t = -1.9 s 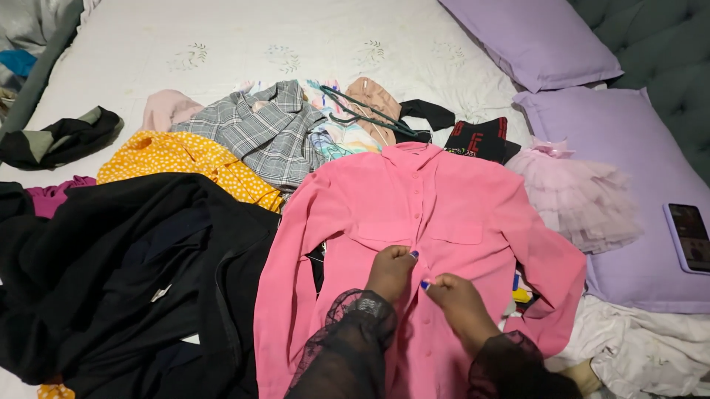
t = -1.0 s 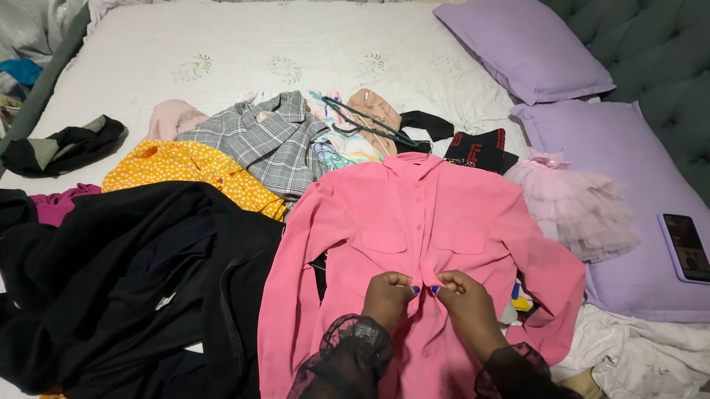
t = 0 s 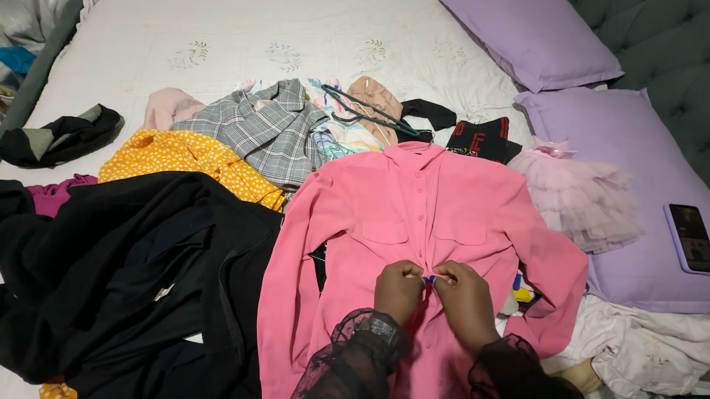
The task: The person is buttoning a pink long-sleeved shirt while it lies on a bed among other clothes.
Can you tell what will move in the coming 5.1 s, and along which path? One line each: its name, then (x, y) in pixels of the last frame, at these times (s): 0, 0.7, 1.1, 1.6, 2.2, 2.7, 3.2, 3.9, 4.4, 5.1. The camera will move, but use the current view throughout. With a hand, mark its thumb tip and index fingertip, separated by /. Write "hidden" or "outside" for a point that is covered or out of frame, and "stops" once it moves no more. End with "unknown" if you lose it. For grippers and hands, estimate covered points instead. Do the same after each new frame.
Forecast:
left hand: (419, 277)/(421, 276) (430, 262)/(417, 280) (423, 263)/(414, 270) (423, 261)/(414, 263) (426, 283)/(427, 275) (415, 282)/(407, 291) (415, 280)/(406, 291) (415, 280)/(410, 288) (410, 280)/(407, 291) (418, 274)/(417, 282)
right hand: (437, 280)/(440, 270) (439, 282)/(437, 269) (439, 280)/(427, 271) (432, 285)/(424, 266) (435, 276)/(442, 267) (446, 273)/(449, 265) (429, 287)/(426, 279) (430, 283)/(430, 282) (430, 285)/(429, 285) (430, 279)/(424, 277)

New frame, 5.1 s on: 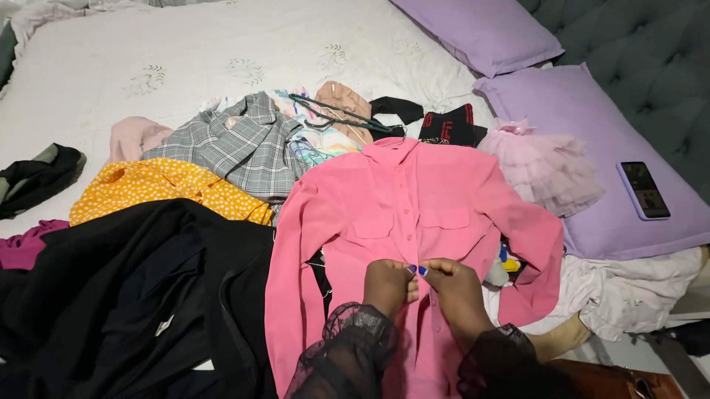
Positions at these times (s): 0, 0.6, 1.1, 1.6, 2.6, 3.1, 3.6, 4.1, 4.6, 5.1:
pink long-sleeved shirt: (412, 242) (412, 244) (413, 242) (413, 241) (405, 247) (407, 249) (409, 253) stops
left hand: (412, 267)/(413, 274) (411, 267)/(412, 275) (417, 266)/(418, 273) (415, 264)/(417, 278) (406, 274)/(402, 262) (401, 260)/(398, 260) (413, 294)/(388, 269) (378, 297)/(373, 298) (398, 297)/(408, 288) (410, 303)/(406, 310)
right hand: (425, 270)/(418, 268) (427, 264)/(429, 273) (428, 267)/(418, 271) (428, 269)/(421, 271) (437, 277)/(432, 276) (414, 311)/(420, 311) (432, 301)/(435, 300) (458, 283)/(462, 280) (433, 312)/(438, 301) (426, 308)/(428, 300)

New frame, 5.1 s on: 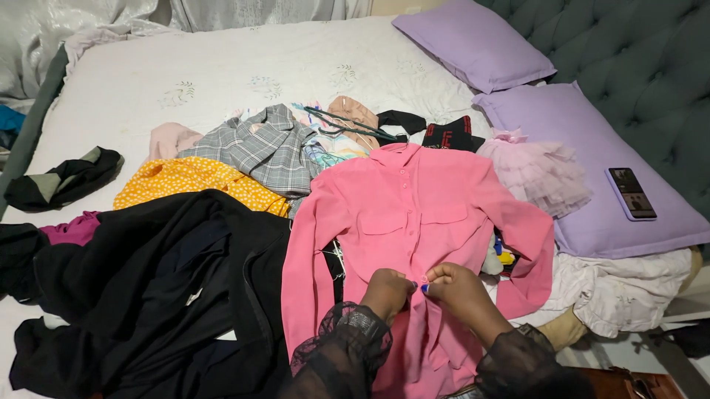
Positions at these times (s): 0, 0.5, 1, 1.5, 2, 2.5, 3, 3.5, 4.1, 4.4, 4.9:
left hand: (412, 289)/(409, 294) (415, 286)/(407, 284) (414, 277)/(413, 275) (410, 274)/(416, 268) (414, 269)/(412, 274) (420, 266)/(413, 273) (422, 273)/(415, 277) (416, 265)/(412, 269) (417, 267)/(410, 266) (415, 258)/(408, 264) (406, 271)/(401, 262)
right hand: (427, 289)/(428, 282) (425, 282)/(424, 280) (430, 277)/(431, 272) (432, 276)/(433, 273) (428, 277)/(426, 274) (429, 267)/(428, 277) (433, 274)/(430, 272) (433, 268)/(433, 264) (437, 268)/(434, 263) (423, 281)/(420, 286) (465, 258)/(457, 250)

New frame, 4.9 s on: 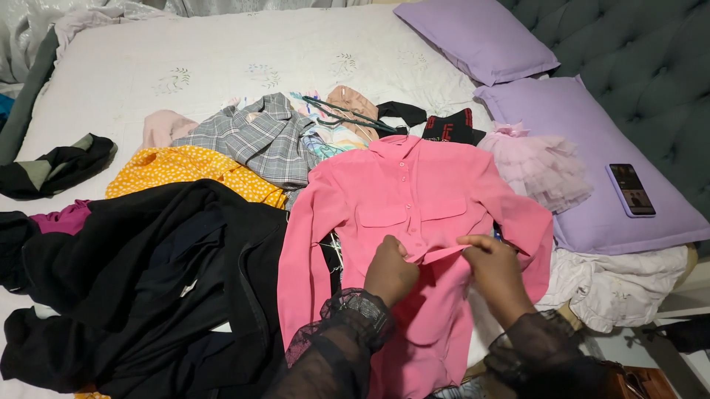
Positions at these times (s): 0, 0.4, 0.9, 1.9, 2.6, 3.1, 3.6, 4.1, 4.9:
left hand: (405, 264)/(400, 255) (390, 249)/(387, 253) (406, 266)/(398, 271) (411, 258)/(407, 269) (411, 258)/(406, 272) (420, 264)/(421, 268) (420, 260)/(425, 268) (417, 257)/(420, 259) (424, 253)/(420, 261)
right hand: (465, 251)/(457, 243) (475, 244)/(472, 230) (474, 243)/(466, 238) (421, 266)/(422, 262) (424, 265)/(424, 261) (437, 264)/(438, 265) (435, 265)/(435, 266) (432, 263)/(430, 262) (436, 252)/(429, 259)

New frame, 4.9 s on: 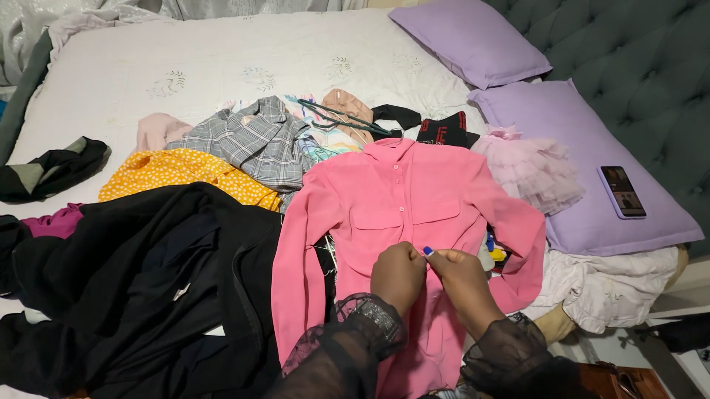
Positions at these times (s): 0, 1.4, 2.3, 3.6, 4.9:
left hand: (419, 255)/(416, 263) (426, 255)/(419, 264) (421, 251)/(407, 260) (406, 247)/(393, 258) (410, 255)/(403, 265)
right hand: (431, 254)/(424, 261) (434, 258)/(434, 249) (431, 267)/(432, 268) (440, 257)/(434, 247) (423, 262)/(420, 258)

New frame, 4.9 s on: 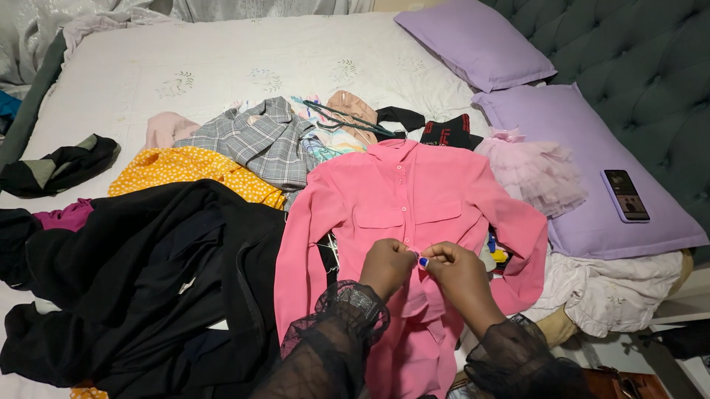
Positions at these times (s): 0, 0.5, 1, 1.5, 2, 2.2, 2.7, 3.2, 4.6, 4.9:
left hand: (414, 255)/(406, 265) (408, 261)/(403, 263) (410, 256)/(404, 248) (414, 255)/(409, 249) (412, 253)/(408, 245) (412, 261)/(412, 258) (415, 255)/(418, 258) (423, 252)/(412, 262) (421, 268)/(420, 259) (420, 266)/(418, 254)
right hand: (426, 262)/(423, 258) (425, 265)/(422, 260) (427, 265)/(426, 257) (428, 261)/(428, 260) (428, 258)/(429, 259) (429, 257)/(428, 256) (432, 258)/(426, 253) (434, 250)/(435, 265) (434, 260)/(432, 254) (433, 260)/(431, 256)

